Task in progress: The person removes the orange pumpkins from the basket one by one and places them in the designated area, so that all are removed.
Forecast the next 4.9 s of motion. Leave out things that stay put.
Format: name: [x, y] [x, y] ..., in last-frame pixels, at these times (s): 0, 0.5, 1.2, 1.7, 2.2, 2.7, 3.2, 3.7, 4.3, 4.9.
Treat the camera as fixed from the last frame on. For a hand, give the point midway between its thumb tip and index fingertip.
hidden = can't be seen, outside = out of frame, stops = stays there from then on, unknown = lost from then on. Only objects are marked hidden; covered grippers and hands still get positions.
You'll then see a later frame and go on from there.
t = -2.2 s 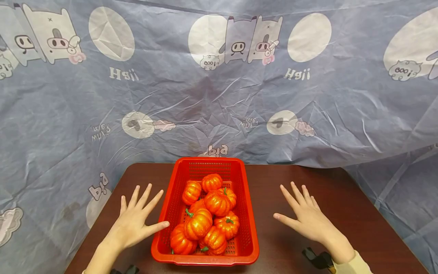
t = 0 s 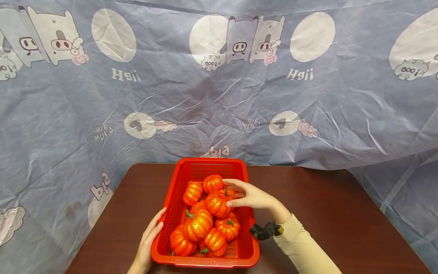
orange pumpkin: [218, 204] [217, 204] [217, 197] [234, 175] [261, 169] [268, 177] [269, 188] stops
right hand: [229, 193] [222, 197] [223, 188] [243, 169] [271, 166] [278, 179] [277, 188] [278, 194] stops

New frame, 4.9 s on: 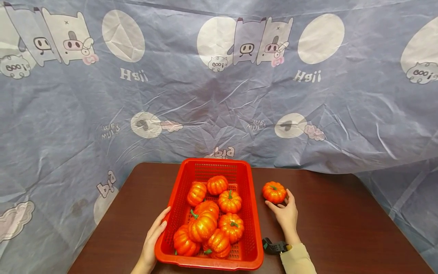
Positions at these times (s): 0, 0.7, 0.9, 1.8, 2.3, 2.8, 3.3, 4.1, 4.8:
right hand: [283, 195] [289, 192] [290, 188] [255, 174] [228, 180] [216, 189] [206, 203] [206, 218] [208, 218]

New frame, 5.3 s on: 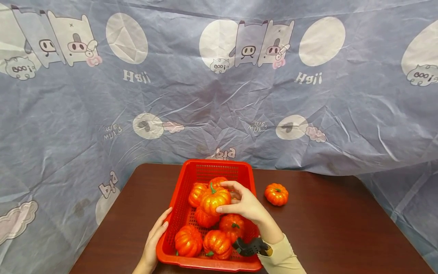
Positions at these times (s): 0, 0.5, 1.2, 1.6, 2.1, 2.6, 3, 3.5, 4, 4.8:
orange pumpkin: [216, 200] [240, 186] [268, 189] [282, 188] [298, 191] [304, 200] [303, 204] [301, 200] [300, 197] [301, 197]
right hand: [223, 197] [250, 185] [279, 188] [293, 188] [309, 192] [314, 199] [312, 204] [311, 201] [310, 198] [314, 185]

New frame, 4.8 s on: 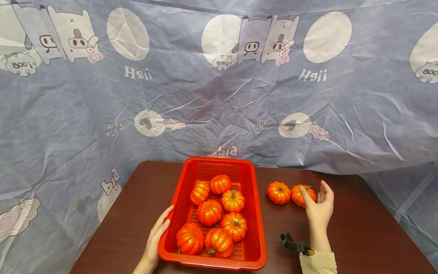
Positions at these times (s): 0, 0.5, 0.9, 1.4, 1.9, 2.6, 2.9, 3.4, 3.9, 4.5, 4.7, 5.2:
right hand: [318, 184] [296, 164] [268, 154] [236, 154] [221, 165] [210, 179] [208, 184] [206, 190] stops

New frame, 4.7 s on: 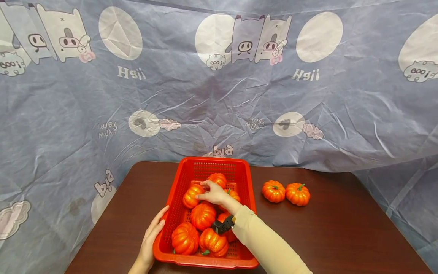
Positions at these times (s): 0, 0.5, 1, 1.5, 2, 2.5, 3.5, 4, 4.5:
orange pumpkin: [194, 196] [194, 196] [193, 197] [192, 190] [195, 175] [221, 162] [294, 165] [316, 174] [323, 185]
right hand: [202, 191] [203, 190] [200, 192] [202, 185] [208, 170] [234, 156] [307, 159] [328, 168] [334, 178]

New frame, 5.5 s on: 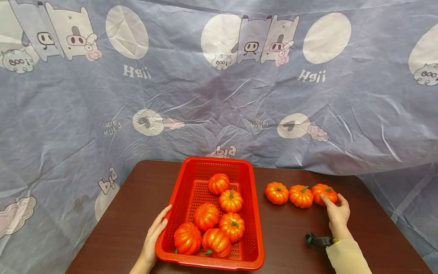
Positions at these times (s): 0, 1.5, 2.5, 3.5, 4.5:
right hand: [338, 194] [292, 152] [240, 156] [224, 175] [221, 183]

